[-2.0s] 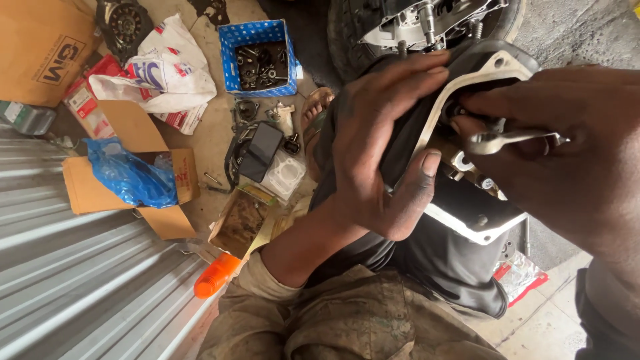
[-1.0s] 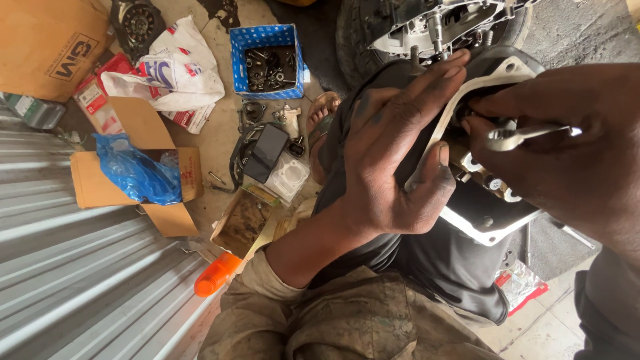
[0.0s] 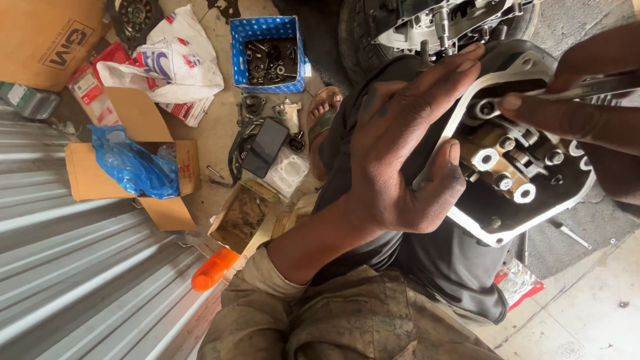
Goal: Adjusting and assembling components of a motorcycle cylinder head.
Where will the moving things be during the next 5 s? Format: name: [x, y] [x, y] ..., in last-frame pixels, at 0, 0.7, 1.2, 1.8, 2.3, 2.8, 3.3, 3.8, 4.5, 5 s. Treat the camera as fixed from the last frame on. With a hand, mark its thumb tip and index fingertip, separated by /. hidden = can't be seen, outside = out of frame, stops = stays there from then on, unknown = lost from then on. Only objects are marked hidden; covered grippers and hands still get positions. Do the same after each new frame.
motorcycle cylinder head: [503, 146] [520, 134] [502, 131] [502, 124] [484, 151] [480, 152] [491, 147] [496, 149] [494, 146] [493, 143]
silver ring spanner: [565, 96] [560, 68] [549, 81] [517, 117] [551, 114] [505, 129] [565, 109] [563, 94] [544, 85] [518, 95]
left hand: [446, 150]/[460, 65] [459, 144]/[452, 70] [473, 238]/[455, 129] [485, 218]/[447, 152] [450, 152]/[438, 78] [452, 152]/[438, 74] [446, 156]/[432, 79] [447, 156]/[435, 76] [445, 139]/[435, 80] [445, 137]/[427, 81]
right hand: [524, 131]/[525, 114] [512, 95]/[520, 106] unknown

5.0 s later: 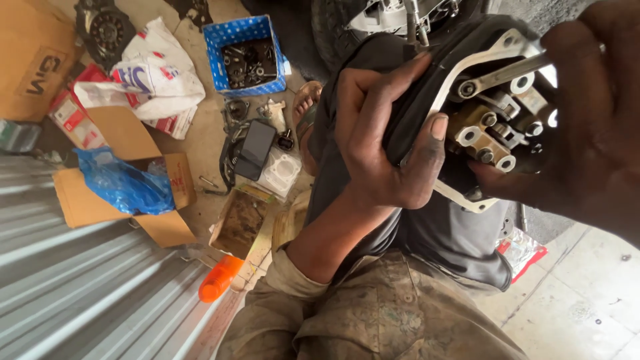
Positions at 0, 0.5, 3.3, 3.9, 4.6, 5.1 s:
motorcycle cylinder head: [485, 120] [493, 124] [470, 121] [449, 113] [452, 118] [452, 124]
silver ring spanner: [510, 72] [501, 76] [507, 92] [456, 103] [468, 110] [462, 125]
left hand: [437, 117]/[416, 61] [444, 128]/[429, 50] [449, 208]/[426, 117] [447, 202]/[405, 103] [440, 177]/[403, 110] [444, 204]/[403, 111]
right hand: [485, 145]/[533, 44] [524, 92]/[531, 57] [550, 85]/[534, 109] [489, 102]/[503, 124] [449, 143]/[501, 136] [497, 146]/[502, 170]

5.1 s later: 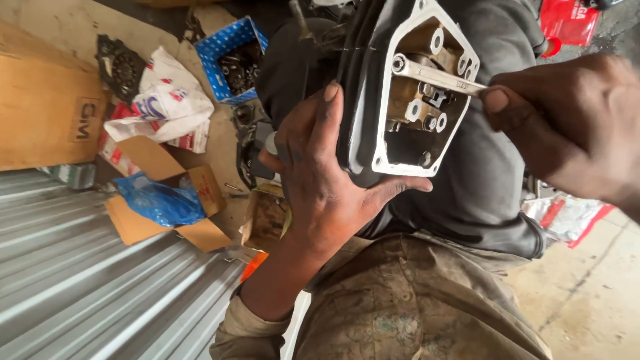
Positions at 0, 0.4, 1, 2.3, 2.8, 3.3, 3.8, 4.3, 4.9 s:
motorcycle cylinder head: [410, 92] [400, 103] [403, 106] [387, 93] [400, 100] [418, 66] [416, 53] [401, 65] [412, 54]
silver ring spanner: [447, 81] [455, 71] hidden hidden hidden [462, 7] outside [493, 57] [506, 56]
left hand: [431, 184]/[331, 97] [434, 168]/[319, 97] [410, 173]/[319, 87] [367, 96]/[323, 65] [377, 96]/[345, 55] [394, 59]/[347, 25] [406, 80]/[355, 16] [405, 98]/[358, 34] [410, 75]/[369, 16]
right hand: [493, 98]/[514, 126] [511, 78]/[502, 103] [522, 80]/[500, 95] unknown

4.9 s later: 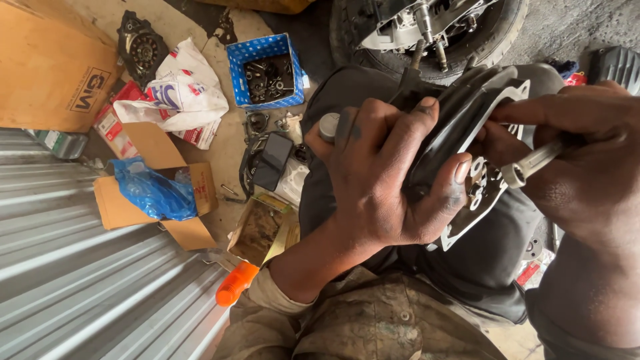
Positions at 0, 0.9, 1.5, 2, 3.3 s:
motorcycle cylinder head: [470, 145] [478, 147] [469, 139] [467, 139] [485, 145]
silver ring spanner: [538, 160] [518, 121] [507, 139] [496, 137] [495, 148]
left hand: [466, 162]/[436, 104] [463, 155]/[435, 95] [457, 151]/[424, 93] [474, 157]/[419, 91] [462, 161]/[454, 104]
right hand: [476, 126]/[492, 109] [535, 150]/[531, 120] [509, 148]/[502, 115] [522, 160]/[526, 201] [525, 154]/[502, 210]

